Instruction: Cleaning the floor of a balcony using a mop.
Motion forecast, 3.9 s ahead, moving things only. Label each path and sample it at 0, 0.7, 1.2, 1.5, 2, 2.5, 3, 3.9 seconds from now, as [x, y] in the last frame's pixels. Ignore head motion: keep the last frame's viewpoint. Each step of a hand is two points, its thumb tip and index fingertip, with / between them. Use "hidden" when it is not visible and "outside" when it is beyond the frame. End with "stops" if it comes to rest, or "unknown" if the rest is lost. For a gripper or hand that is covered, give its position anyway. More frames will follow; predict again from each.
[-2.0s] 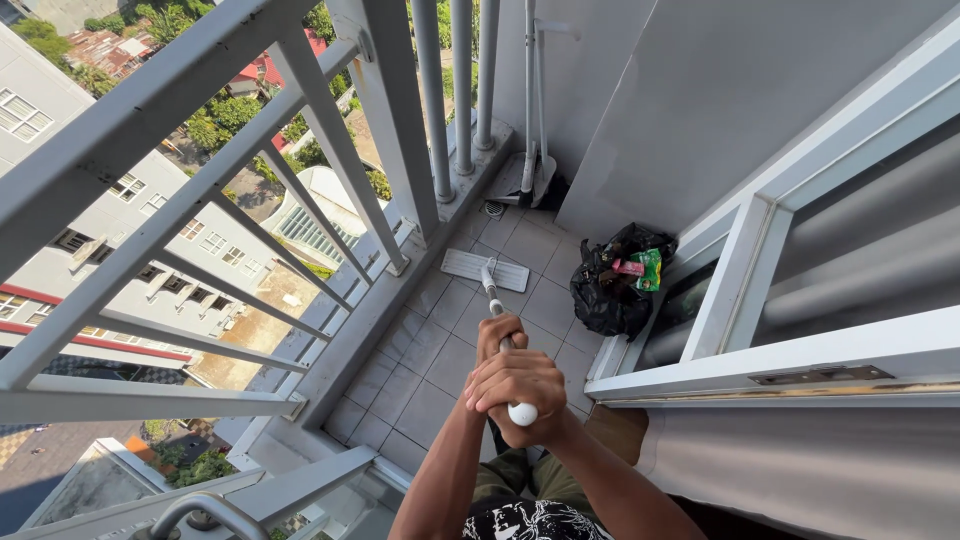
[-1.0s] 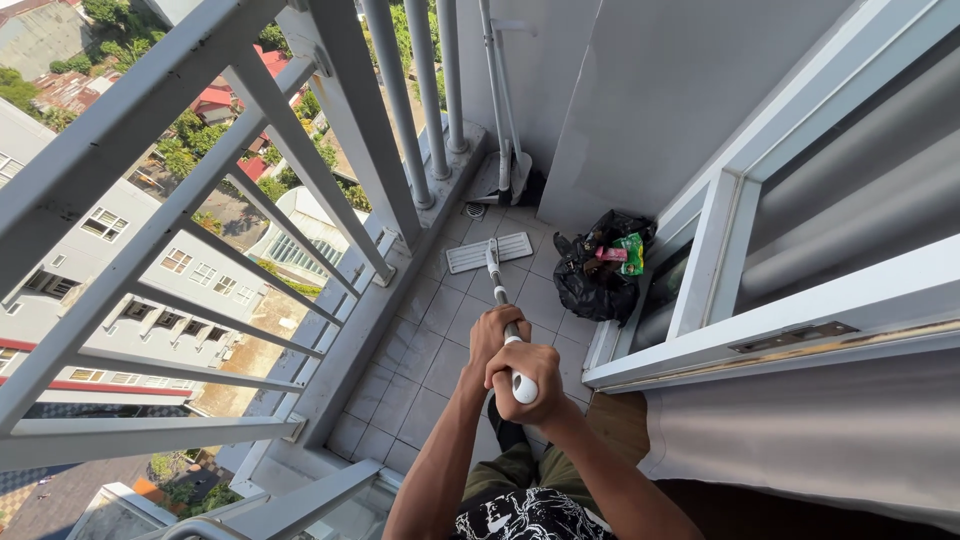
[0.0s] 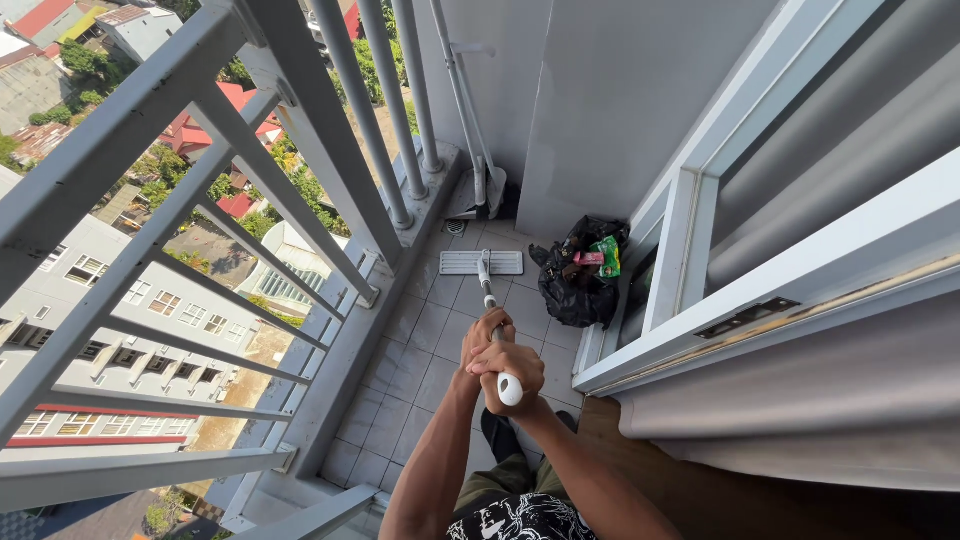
white flat mop with long handle: [489, 297] [532, 323] [529, 312] [530, 298] [533, 277] [523, 290] [517, 263] [506, 321]
left hand: [512, 327]/[508, 329] [572, 346]/[569, 338] [563, 346]/[557, 343] [545, 321]/[545, 324] [567, 316]/[567, 295] [535, 336]/[535, 314] [518, 299]/[530, 295] [580, 297]/[570, 291]
right hand: [489, 359]/[482, 366] [570, 352]/[561, 367] [552, 349]/[549, 356] [527, 359]/[524, 367] [542, 330]/[526, 319] [478, 334]/[454, 325] [485, 294]/[474, 288] [548, 285]/[517, 295]

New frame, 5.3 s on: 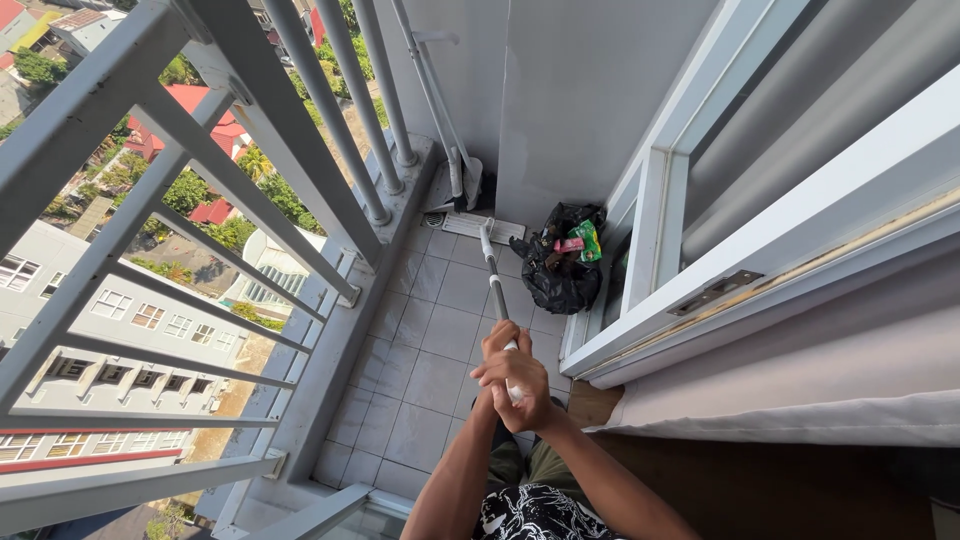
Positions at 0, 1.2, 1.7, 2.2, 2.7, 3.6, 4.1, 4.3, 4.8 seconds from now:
white flat mop with long handle: [495, 280] [527, 325] [493, 296] [493, 284] [495, 273] [488, 266] [494, 270] [494, 275] [490, 300]
left hand: [524, 330]/[513, 344] [550, 321]/[536, 316] [517, 320]/[514, 317] [511, 322]/[503, 301] [524, 312]/[517, 309] [520, 308]/[507, 300] [517, 299]/[507, 300] [518, 304]/[510, 307] [515, 323]/[509, 326]
right hand: [494, 379]/[487, 380] [555, 295]/[538, 303] [502, 351]/[494, 360] [490, 374]/[474, 373] [496, 343]/[487, 343] [502, 323]/[478, 292] [496, 328]/[483, 304] [500, 329]/[485, 301] [488, 352]/[467, 333]

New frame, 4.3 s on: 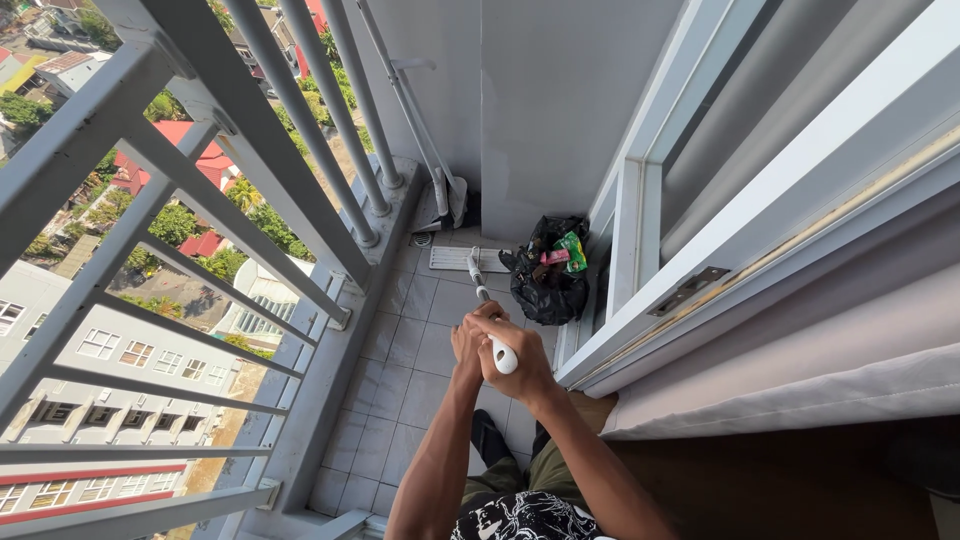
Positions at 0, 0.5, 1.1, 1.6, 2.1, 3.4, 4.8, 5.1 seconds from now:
white flat mop with long handle: [482, 289] [477, 313] [468, 303] [468, 289] [481, 298] [460, 306] [467, 297] [479, 275]
left hand: [506, 317]/[499, 321] [504, 336]/[498, 339] [490, 325]/[481, 331] [482, 307]/[479, 310] [508, 324]/[501, 323] [538, 334]/[512, 327] [476, 342]/[485, 288] [480, 327]/[489, 291]
right hand: [487, 341]/[472, 314] [475, 364]/[454, 346] [455, 340]/[436, 323] [445, 339]/[431, 325] [477, 342]/[464, 337] [478, 307]/[486, 296] [489, 334]/[478, 275] [493, 324]/[483, 276]

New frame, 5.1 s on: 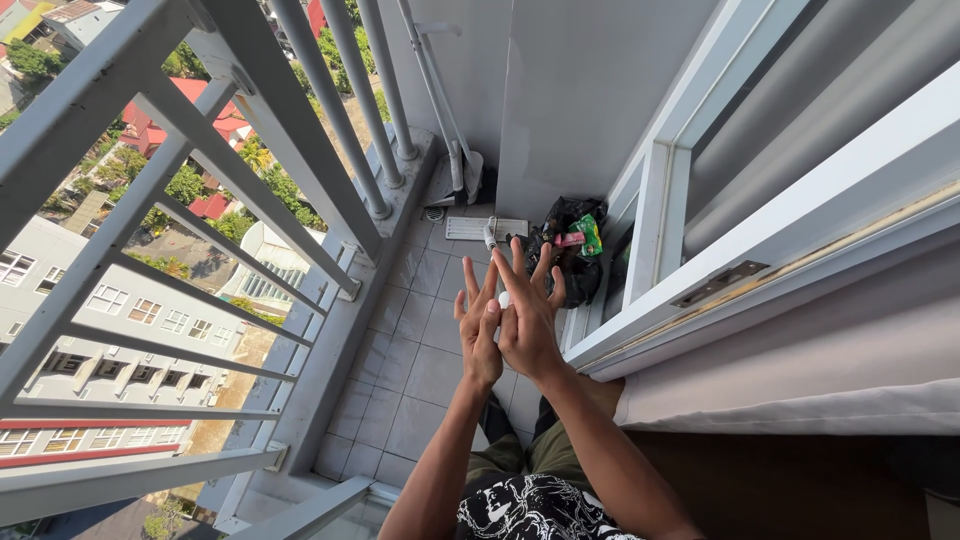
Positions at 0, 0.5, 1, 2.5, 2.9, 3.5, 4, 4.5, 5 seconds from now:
white flat mop with long handle: [494, 252] [493, 258] [483, 281] [497, 256] [496, 250] [499, 249] [517, 268] [495, 323] [522, 316]
left hand: [492, 305]/[503, 269] [507, 308]/[517, 277] [528, 315]/[554, 283] [482, 296]/[507, 276] [502, 295]/[521, 295] [521, 291]/[515, 255] [537, 293]/[529, 286] [550, 329]/[523, 335] [550, 307]/[545, 301]
right hand: [506, 303]/[498, 253] [512, 292]/[497, 262] [530, 287]/[518, 247] [488, 292]/[484, 272] [510, 287]/[493, 270] [519, 280]/[515, 296] [536, 267]/[549, 300] [547, 292]/[553, 330] [525, 289]/[536, 292]

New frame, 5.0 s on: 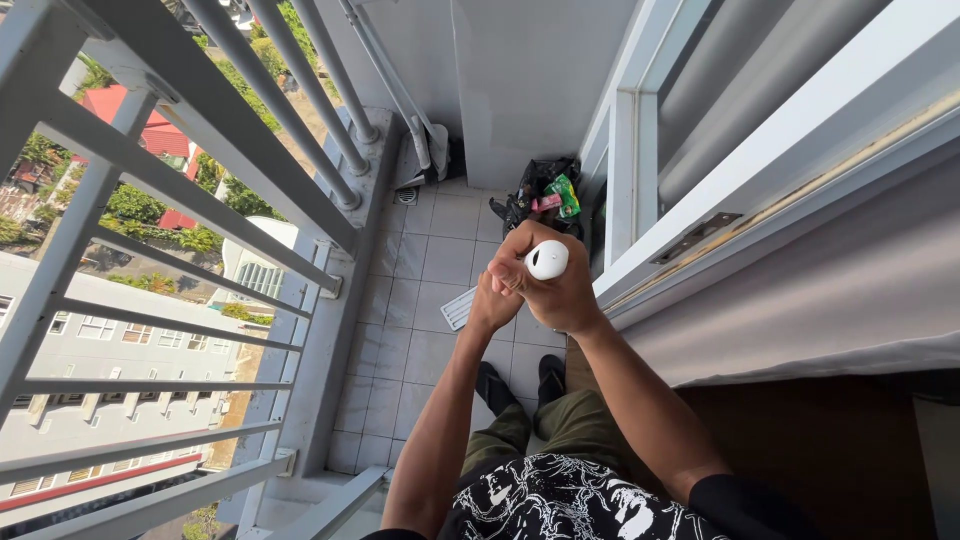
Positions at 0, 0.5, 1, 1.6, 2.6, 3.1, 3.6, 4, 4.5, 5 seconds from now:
white flat mop with long handle: [502, 291] [558, 303] [567, 306] [538, 304] [512, 294] [492, 308] [471, 291] [479, 300] [474, 290] [460, 258]
left hand: [532, 275]/[526, 271] [593, 307]/[590, 297] [605, 308]/[606, 296] [562, 319]/[559, 307] [530, 297]/[520, 300] [517, 310]/[502, 307] [492, 312]/[484, 316] [509, 305]/[501, 308] [506, 303]/[500, 313] [487, 274]/[478, 284]
right hand: [495, 267]/[509, 268] [567, 311]/[610, 308] [585, 306]/[626, 310] [528, 296]/[557, 318] [529, 270]/[539, 295] [493, 326]/[509, 341] [448, 375]/[472, 386] [479, 312]/[501, 336] [482, 348]/[500, 368] [453, 320]/[472, 337]

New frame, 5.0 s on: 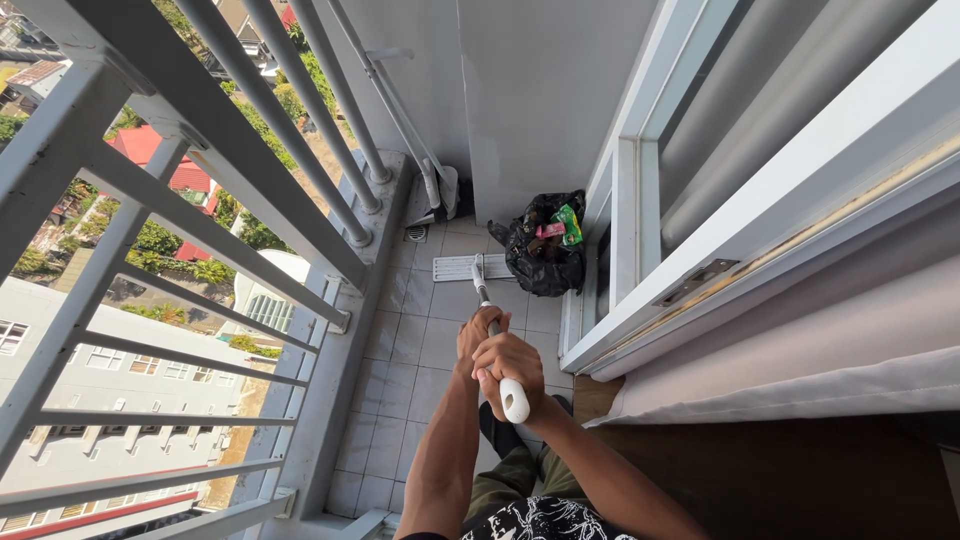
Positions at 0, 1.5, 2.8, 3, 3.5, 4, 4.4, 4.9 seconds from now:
white flat mop with long handle: [485, 301] [494, 294] [486, 301] [486, 303] [482, 302] [483, 279] [490, 291] [489, 312]
left hand: [509, 316]/[500, 325] [551, 338]/[533, 322] [520, 339]/[529, 331] [527, 345]/[533, 335] [520, 341]/[524, 331] [521, 320]/[525, 310] [531, 334]/[530, 331] [535, 360]/[532, 354]
right hand: [481, 367]/[500, 384] [487, 343]/[493, 341] [506, 311]/[518, 315] [504, 313]/[516, 326] [500, 324]/[490, 332] [484, 315]/[469, 301] [492, 331]/[493, 326] [491, 338]/[485, 348]

